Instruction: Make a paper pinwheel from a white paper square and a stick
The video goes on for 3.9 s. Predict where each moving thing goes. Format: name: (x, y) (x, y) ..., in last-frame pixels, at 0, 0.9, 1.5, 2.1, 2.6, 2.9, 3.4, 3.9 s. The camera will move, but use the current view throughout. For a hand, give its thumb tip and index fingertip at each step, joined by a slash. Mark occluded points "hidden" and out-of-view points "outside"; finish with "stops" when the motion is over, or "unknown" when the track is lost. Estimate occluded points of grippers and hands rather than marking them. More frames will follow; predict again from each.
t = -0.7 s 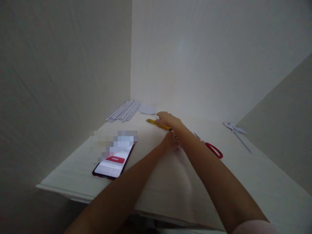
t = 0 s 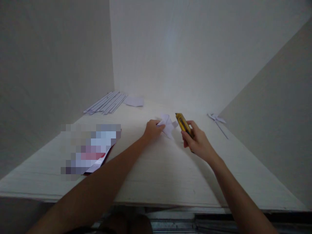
yellow utility knife: (185, 126) (177, 135) (176, 134) stops
right hand: (181, 130)/(181, 125) (179, 140)/(176, 132) (179, 141)/(176, 133) stops

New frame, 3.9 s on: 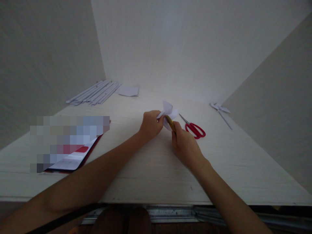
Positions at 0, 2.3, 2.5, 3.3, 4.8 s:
white paper pinwheel head: (167, 113) hidden (164, 119) (162, 129) (161, 133)
yellow utility knife: (171, 125) (117, 92) (128, 83) (176, 130) (169, 132)
right hand: (174, 132)/(171, 126) (125, 95)/(126, 93) (138, 90)/(137, 86) (180, 131)/(178, 127) (173, 132)/(175, 135)

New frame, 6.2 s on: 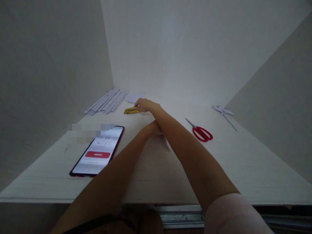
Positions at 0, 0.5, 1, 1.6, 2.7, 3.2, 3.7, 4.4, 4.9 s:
white paper pinwheel head: hidden hidden (170, 125) (174, 121) (177, 120) (179, 122) (178, 122) (180, 121) (181, 122)
right hand: (136, 108)/(135, 107) (149, 96)/(146, 96) (189, 138)/(187, 139) (180, 124)/(180, 124) (178, 127)/(184, 111) (179, 129)/(179, 132) (179, 130)/(179, 135) (178, 129)/(179, 132) (179, 129)/(180, 132)

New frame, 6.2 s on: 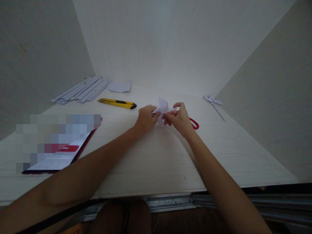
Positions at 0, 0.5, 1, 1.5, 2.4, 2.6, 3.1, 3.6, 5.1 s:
white paper pinwheel head: (162, 111) (163, 111) (162, 109) (165, 105) (154, 106) (149, 102) (155, 104) (157, 104) (215, 89)
left hand: (160, 112)/(158, 116) (161, 112)/(158, 116) (162, 110)/(160, 114) (164, 108)/(163, 110) (53, 56)/(62, 65) (73, 98)/(79, 100) (97, 97)/(97, 96) (95, 97)/(92, 94) (165, 116)/(165, 114)
right hand: (164, 114)/(170, 107) (166, 113)/(165, 115) (165, 111)/(168, 110) (170, 106)/(172, 111) (161, 107)/(161, 111) (155, 104)/(156, 109) (161, 104)/(162, 110) (164, 104)/(165, 110) (207, 92)/(206, 90)

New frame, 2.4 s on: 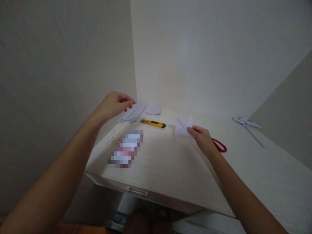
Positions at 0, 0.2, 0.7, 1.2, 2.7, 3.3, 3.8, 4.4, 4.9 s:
white paper pinwheel head: (182, 127) (178, 124) (182, 125) (184, 125) (235, 117) (236, 116) (233, 116) (223, 111) (218, 109)
left hand: (135, 103)/(136, 106) (132, 120)/(133, 121) (139, 117)/(139, 117) (138, 118)/(137, 116) (192, 136)/(191, 134) (189, 135)/(190, 134) (189, 135)/(189, 134) (189, 135)/(188, 135) (192, 135)/(190, 136)
right hand: (188, 128)/(188, 132) (183, 126)/(183, 130) (188, 126)/(188, 130) (190, 126)/(191, 130) (228, 119)/(227, 118) (229, 118)/(231, 117) (229, 118)/(229, 117) (230, 117)/(228, 115) (230, 116)/(238, 115)

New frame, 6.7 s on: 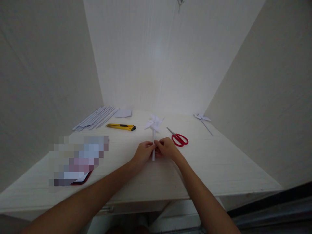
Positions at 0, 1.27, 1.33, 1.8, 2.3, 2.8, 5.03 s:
white paper pinwheel head: (155, 124) (157, 120) (159, 119) (189, 112) (192, 116) (193, 117) (184, 115)
rolled white paper stick: (154, 142) (157, 141) (159, 139) (191, 128) (196, 127) (198, 126) (190, 125)
left hand: (157, 145)/(158, 145) (161, 144)/(160, 144) (163, 143)/(162, 144) (170, 138)/(169, 140) (169, 139)/(170, 141) (164, 134)/(166, 136) unknown
right hand: (155, 141)/(158, 150) (156, 140)/(157, 143) (158, 139)/(159, 143) (191, 128)/(191, 129) (196, 125)/(196, 122) (197, 120)/(200, 119) (127, 118)/(128, 118)

